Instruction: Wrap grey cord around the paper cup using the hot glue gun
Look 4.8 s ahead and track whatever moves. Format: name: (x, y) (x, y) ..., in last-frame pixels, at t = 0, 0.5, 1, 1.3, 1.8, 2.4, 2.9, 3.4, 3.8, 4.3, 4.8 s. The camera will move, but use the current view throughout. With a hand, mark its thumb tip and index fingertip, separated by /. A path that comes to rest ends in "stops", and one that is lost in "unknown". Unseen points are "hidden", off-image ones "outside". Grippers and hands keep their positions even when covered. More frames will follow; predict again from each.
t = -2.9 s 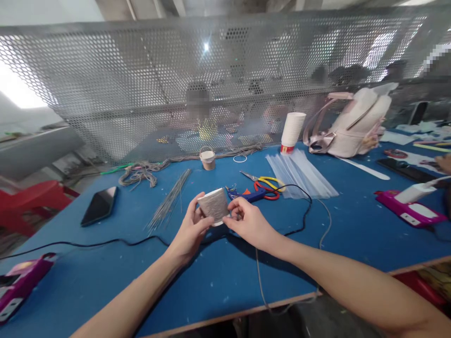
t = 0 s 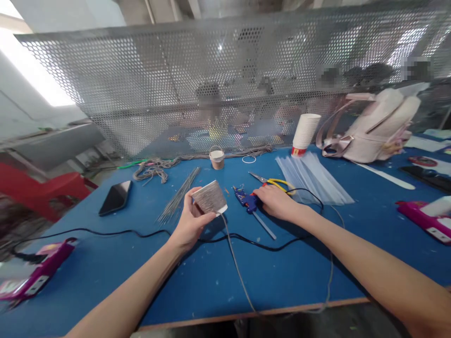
blue hot glue gun: (249, 201) (254, 197) (254, 220) (250, 220) (250, 221) (251, 222) (250, 222) (252, 221) (253, 217) stops
long grey cord: (242, 282) (240, 275) (236, 259) (237, 261) (237, 262) (237, 264) stops
right hand: (266, 201)/(255, 199) (261, 216)/(252, 215) (253, 230)/(259, 232) (250, 232)/(257, 234) (250, 232)/(258, 235) (251, 233)/(259, 235) (250, 235)/(260, 236) (252, 233)/(261, 235) (251, 229)/(263, 233) stops

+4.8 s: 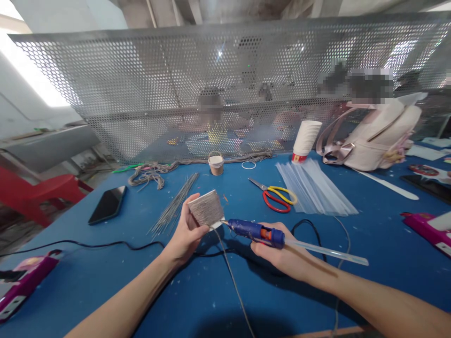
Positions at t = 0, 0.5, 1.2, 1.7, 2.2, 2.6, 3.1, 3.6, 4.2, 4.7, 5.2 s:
blue hot glue gun: (256, 232) (257, 229) (257, 229) (258, 229) (246, 212) (249, 206) stops
long grey cord: (235, 287) (234, 288) (234, 289) (231, 289) (229, 284) (232, 280) (249, 298) (266, 299) (265, 298) (267, 300) (273, 299)
left hand: (210, 224)/(199, 196) (209, 226)/(200, 196) (207, 226)/(199, 195) (204, 226)/(200, 192) (203, 221)/(194, 191) (208, 219)/(190, 192) (213, 224)/(190, 196) (219, 224)/(205, 201) (218, 227)/(203, 202) stops
right hand: (256, 245)/(267, 246) (255, 243)/(266, 245) (255, 245)/(266, 247) (255, 241)/(266, 244) (260, 210)/(251, 210) (243, 210)/(230, 202) (219, 235)/(222, 224) (226, 222)/(226, 228) (225, 225)/(231, 229) (226, 226)/(229, 233) (228, 227)/(231, 233)

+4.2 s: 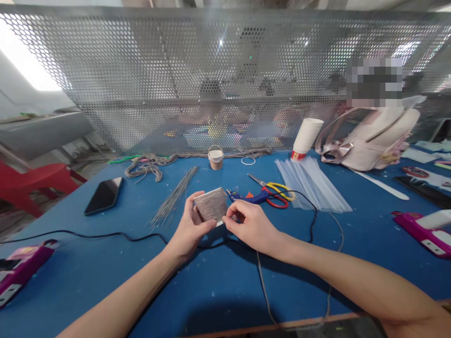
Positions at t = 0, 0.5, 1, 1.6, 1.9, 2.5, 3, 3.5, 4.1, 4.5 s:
long grey cord: (263, 288) (265, 290) (271, 289) (271, 290) (272, 290) (271, 289) (276, 294) (277, 295) (283, 307) (238, 261)
left hand: (218, 220)/(203, 196) (219, 224)/(202, 194) (219, 223)/(204, 195) (219, 222)/(203, 194) (216, 223)/(202, 189) (218, 221)/(206, 191) (220, 221)/(201, 193) (221, 222)/(201, 193) (218, 219)/(197, 188) (218, 220)/(197, 188)
right hand: (225, 218)/(231, 223) (226, 220)/(229, 226) (228, 220)/(231, 227) (225, 222)/(232, 226) (226, 222)/(231, 227) (225, 222)/(229, 229) (227, 222)/(230, 228) (225, 221)/(229, 227) (233, 236)/(228, 236) (233, 328)/(230, 318)

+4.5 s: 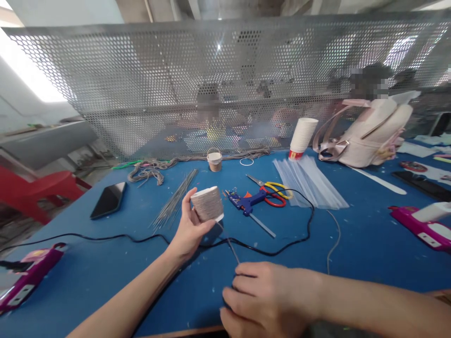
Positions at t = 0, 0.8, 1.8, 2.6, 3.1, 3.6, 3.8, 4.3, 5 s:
paper cup wrapped in grey cord: (208, 205) (209, 204) (204, 199) (195, 196) (198, 200) (202, 200) stops
blue hot glue gun: (247, 203) (255, 184) (232, 273) (224, 316) (254, 225) (246, 232) (244, 234) stops
long grey cord: (236, 257) (257, 295) (223, 230) (228, 256) (257, 278) (259, 281) stops
left hand: (217, 219)/(196, 190) (215, 216)/(198, 190) (214, 211)/(194, 196) (204, 208)/(186, 194) (210, 212)/(188, 194) (213, 215)/(190, 194) stops
right hand: (232, 320)/(229, 311) (261, 195)/(254, 184) (235, 272)/(228, 263) (251, 319)/(234, 313) (248, 229)/(253, 235) (243, 238)/(255, 243) stops

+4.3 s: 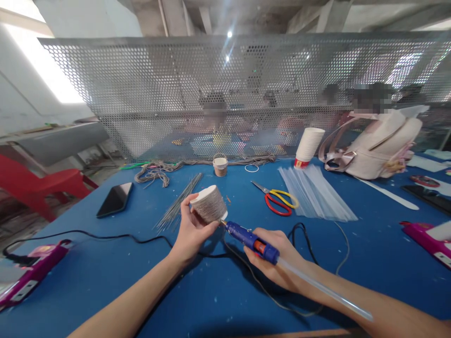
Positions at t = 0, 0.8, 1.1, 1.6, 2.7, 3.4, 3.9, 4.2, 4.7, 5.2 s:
paper cup wrapped in grey cord: (209, 205) (209, 206) (210, 206) (210, 207) (209, 207) (209, 206) (210, 206) (207, 204) (207, 204) (218, 210)
blue hot glue gun: (253, 242) (254, 242) (254, 240) (258, 233) (258, 229) (258, 229) (258, 230) (261, 226) (252, 221) (254, 213)
long grey cord: (266, 293) (267, 294) (267, 294) (269, 295) (269, 295) (270, 297) (271, 296) (270, 296) (277, 293) (292, 302)
left hand: (220, 221)/(198, 198) (219, 222)/(198, 197) (219, 222)/(199, 196) (218, 222)/(201, 195) (214, 222)/(202, 193) (213, 221)/(205, 192) (213, 222)/(203, 192) (211, 220)/(203, 192) (212, 221)/(198, 192) (228, 229)/(206, 201)
right hand: (249, 249)/(258, 255) (249, 247)/(260, 254) (250, 246)/(264, 253) (251, 241)/(265, 250) (253, 239)/(269, 247) (251, 240)/(267, 248) (251, 242)/(268, 249) (254, 235)/(268, 241) (267, 227)/(259, 222) (229, 250)/(230, 233)

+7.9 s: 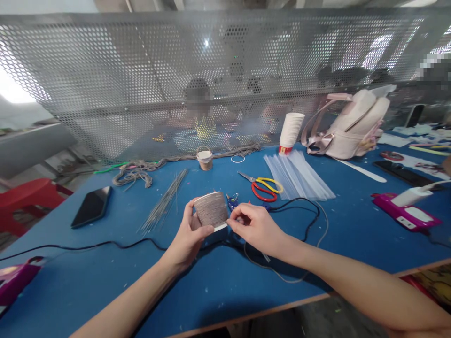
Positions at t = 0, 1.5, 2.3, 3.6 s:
paper cup wrapped in grey cord: (212, 211) (219, 214) (215, 212) (203, 204)
long grey cord: (278, 276) (280, 277) (280, 277) (261, 293)
left hand: (216, 225)/(204, 200) (219, 224)/(211, 201) (217, 225)/(206, 196) (206, 221)/(192, 192)
right hand: (229, 221)/(233, 227) (225, 222)/(229, 216) (228, 227)/(232, 232) (247, 226)/(238, 221)

